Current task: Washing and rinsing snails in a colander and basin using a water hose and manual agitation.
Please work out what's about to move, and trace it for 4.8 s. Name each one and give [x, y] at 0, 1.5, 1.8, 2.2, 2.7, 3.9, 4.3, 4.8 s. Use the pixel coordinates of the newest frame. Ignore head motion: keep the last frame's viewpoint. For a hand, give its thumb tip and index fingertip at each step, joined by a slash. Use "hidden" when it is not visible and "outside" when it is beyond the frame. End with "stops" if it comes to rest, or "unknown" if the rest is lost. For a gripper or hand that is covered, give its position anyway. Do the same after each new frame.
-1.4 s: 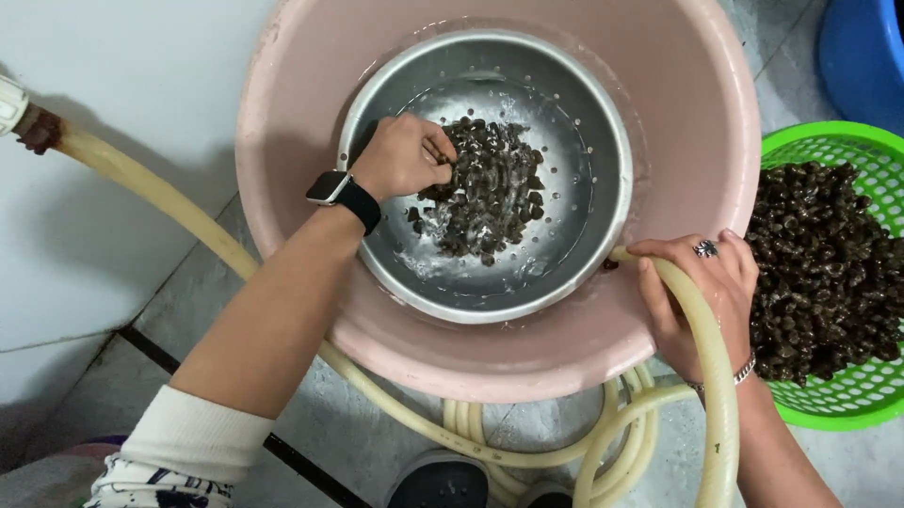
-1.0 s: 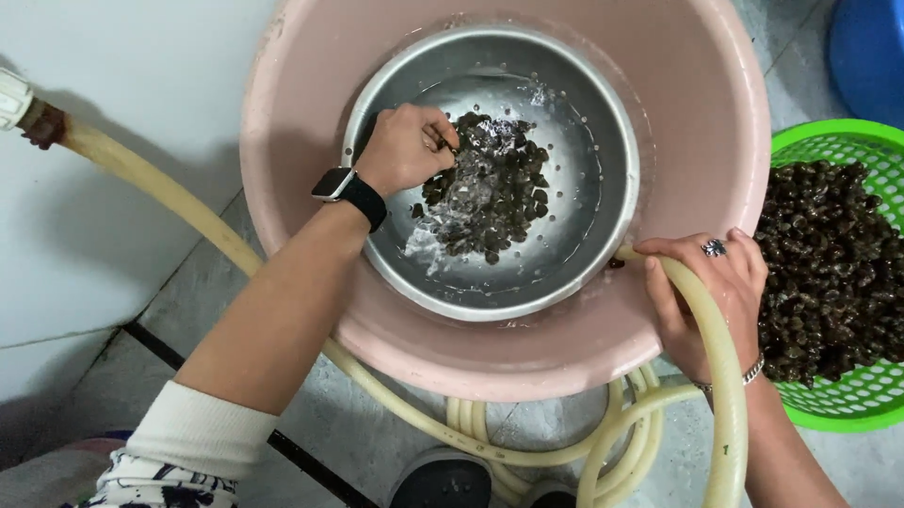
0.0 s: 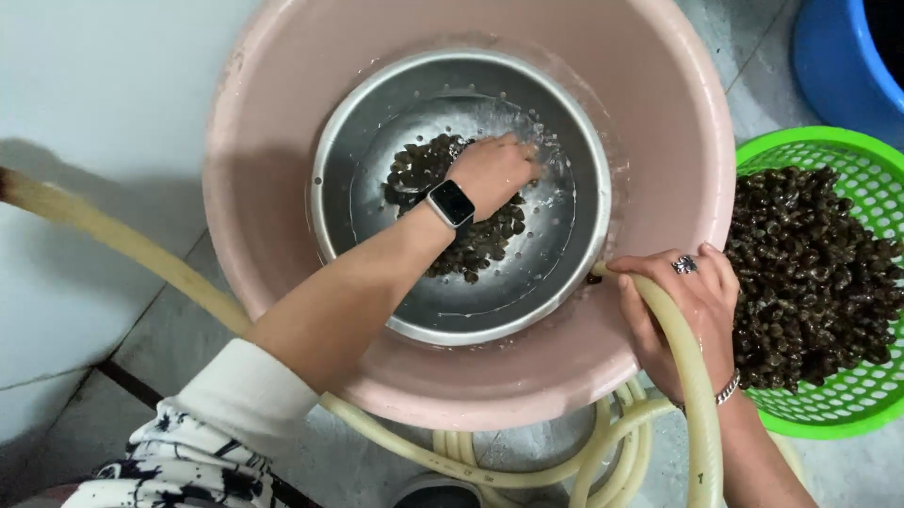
small batch of dark snails: [455, 212] [465, 208] [466, 208] [468, 210] [467, 213] [474, 205] [468, 206] [466, 202]
left hand: [504, 177]/[532, 179] [442, 177]/[457, 174] [446, 186]/[459, 186] [460, 192]/[477, 181] [473, 191]/[481, 180] [409, 166]/[429, 133] [356, 114]/[351, 99] [355, 126]/[351, 95]

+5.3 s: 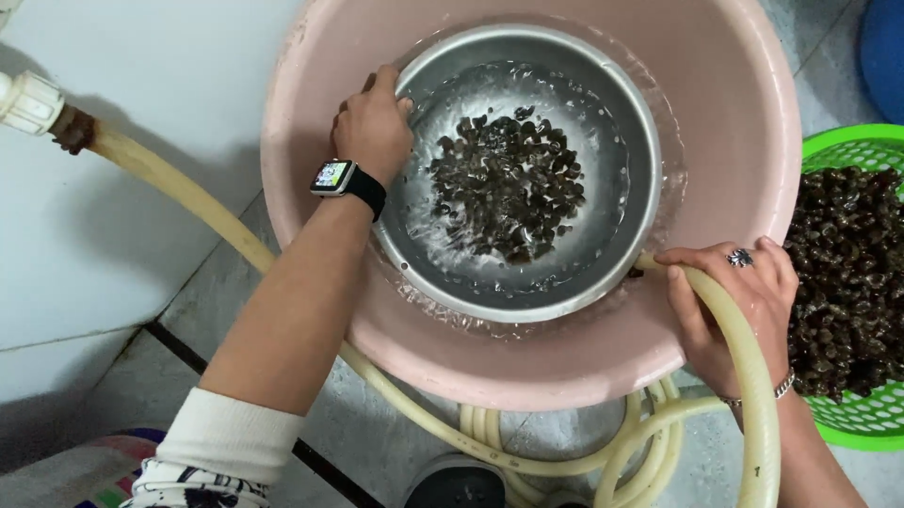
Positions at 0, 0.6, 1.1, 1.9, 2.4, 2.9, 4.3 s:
left hand: [399, 102]/[393, 88] [396, 105]/[394, 74] [394, 106]/[392, 85] [476, 192]/[493, 198] [484, 178]/[487, 164] [481, 180]/[481, 171] [493, 156]/[505, 145]

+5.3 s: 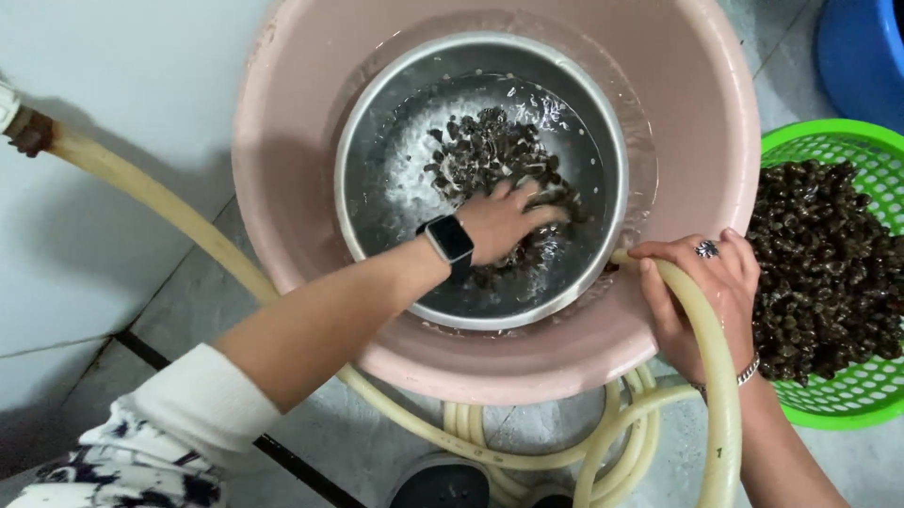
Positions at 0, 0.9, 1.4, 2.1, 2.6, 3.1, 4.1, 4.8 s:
metal colander: [482, 181] [479, 169] [493, 165] [499, 167] [498, 166] [499, 165] [493, 173] [493, 173]
small batch of dark snails: [493, 176] [482, 188] [488, 179] [496, 180] [489, 178] [493, 177] [484, 157] [482, 161]
left hand: [505, 231]/[551, 211] [376, 79]/[373, 67] [371, 94]/[368, 78] [377, 102]/[374, 73] [378, 97]/[373, 89] [383, 95]/[375, 88] [546, 202]/[555, 197] [514, 219]/[551, 193]

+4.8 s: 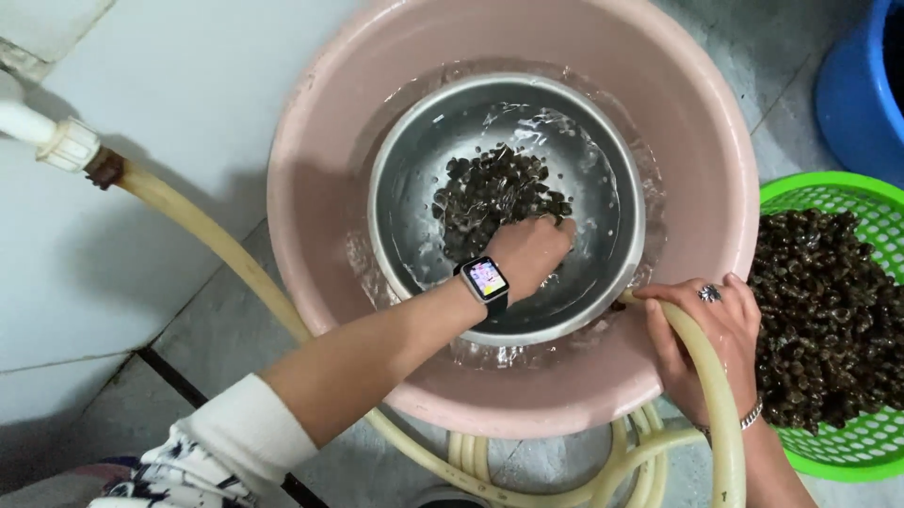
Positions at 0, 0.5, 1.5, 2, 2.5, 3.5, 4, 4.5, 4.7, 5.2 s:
metal colander: [506, 209] [506, 209] [506, 209] [506, 209] [506, 209] [520, 226] [511, 208] [515, 190] [523, 188] [524, 187]
yellowish water hose: [703, 357] [700, 355] [705, 364] [710, 364] [751, 376] [654, 444] [608, 476] stops
small batch of dark snails: [494, 198] [503, 206] [500, 221] [500, 221] [500, 221] [521, 240] [507, 225] [498, 205] stops
water tap handle: hidden outside hidden hidden [1, 64] [1, 64] [1, 64] hidden hidden hidden
left hand: [523, 253]/[560, 230] [502, 281]/[499, 268] unknown
right hand: [650, 306]/[639, 296] [651, 304]/[637, 295] [649, 307]/[639, 296] [650, 306]/[641, 295] [693, 327]/[690, 304] unknown

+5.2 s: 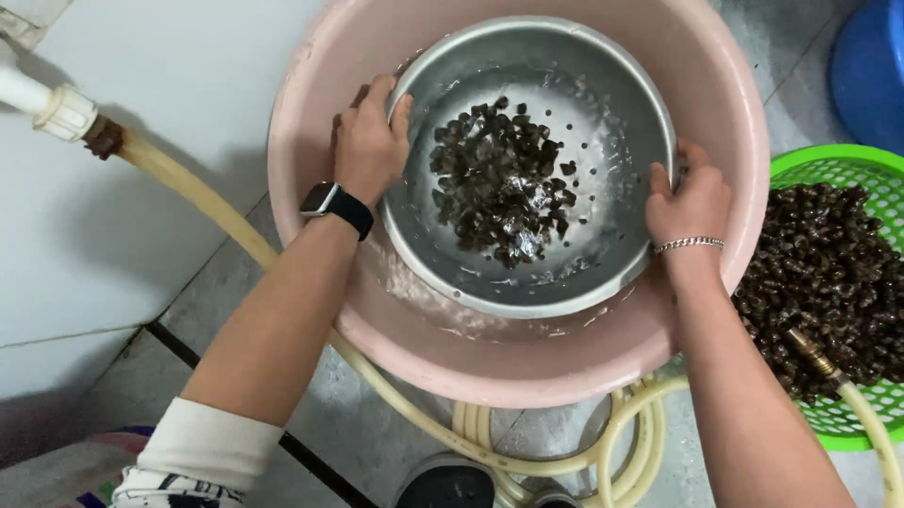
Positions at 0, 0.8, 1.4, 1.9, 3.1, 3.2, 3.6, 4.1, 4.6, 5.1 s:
metal colander: [528, 167] [529, 166] [516, 170] [514, 169] [518, 168] [516, 162] [515, 165] [512, 167] stops
left hand: [403, 96]/[398, 86] [403, 91]/[400, 88] [490, 192]/[475, 181] [484, 188]/[480, 165] [458, 230]/[453, 214] [480, 211]/[468, 197] [479, 178]/[476, 165] [484, 160]/[474, 148] [497, 211]/[503, 190] [494, 200]/[508, 193]
right hand: [660, 169]/[674, 146] [659, 169]/[671, 145] [650, 173]/[663, 149] [645, 167]/[659, 144] [649, 167]/[664, 143] [648, 166]/[662, 143] [649, 167]/[662, 142] [645, 167]/[658, 142] stops

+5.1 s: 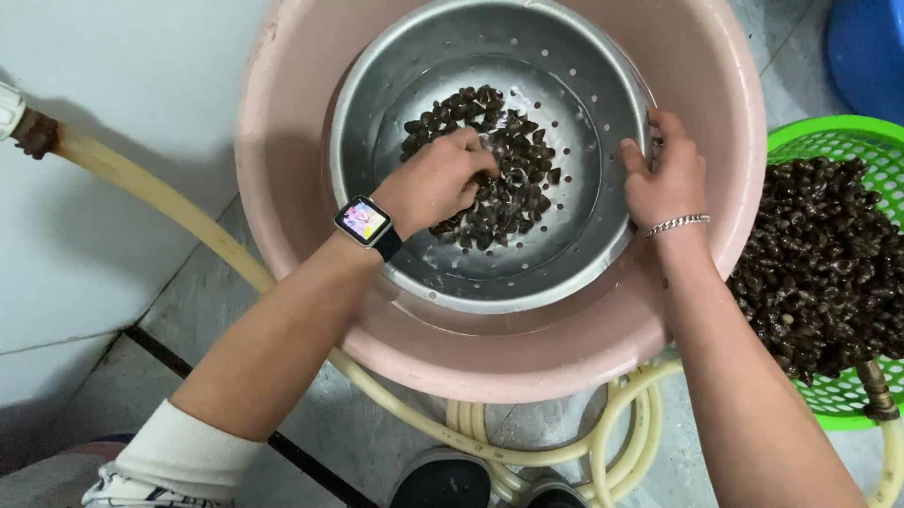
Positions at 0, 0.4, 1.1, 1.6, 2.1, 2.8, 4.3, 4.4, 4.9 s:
metal colander: [492, 154] [493, 151] [488, 154] [489, 153] [490, 148] [518, 65] outside outside outside
yellowish water hose: [596, 442] [596, 442] [596, 442] [596, 442] [596, 442] [596, 442] outside outside [681, 494]
small batch of dark snails: [492, 165] [494, 165] [478, 150] [494, 166] [494, 161] [495, 129] [517, 251] stops
left hand: [476, 185]/[490, 178] [467, 177]/[475, 164] [491, 221]/[504, 201] [471, 164]/[484, 158] [468, 174]/[476, 173] [381, 70]/[353, 11] [784, 462]/[855, 491] [785, 439]/[855, 466] [673, 448]/[679, 451]
right hand: [627, 144]/[641, 116] [629, 144]/[644, 116] [623, 144]/[639, 114] [625, 144]/[639, 115] [628, 139]/[642, 112] [664, 123]/[696, 93] outside outside outside

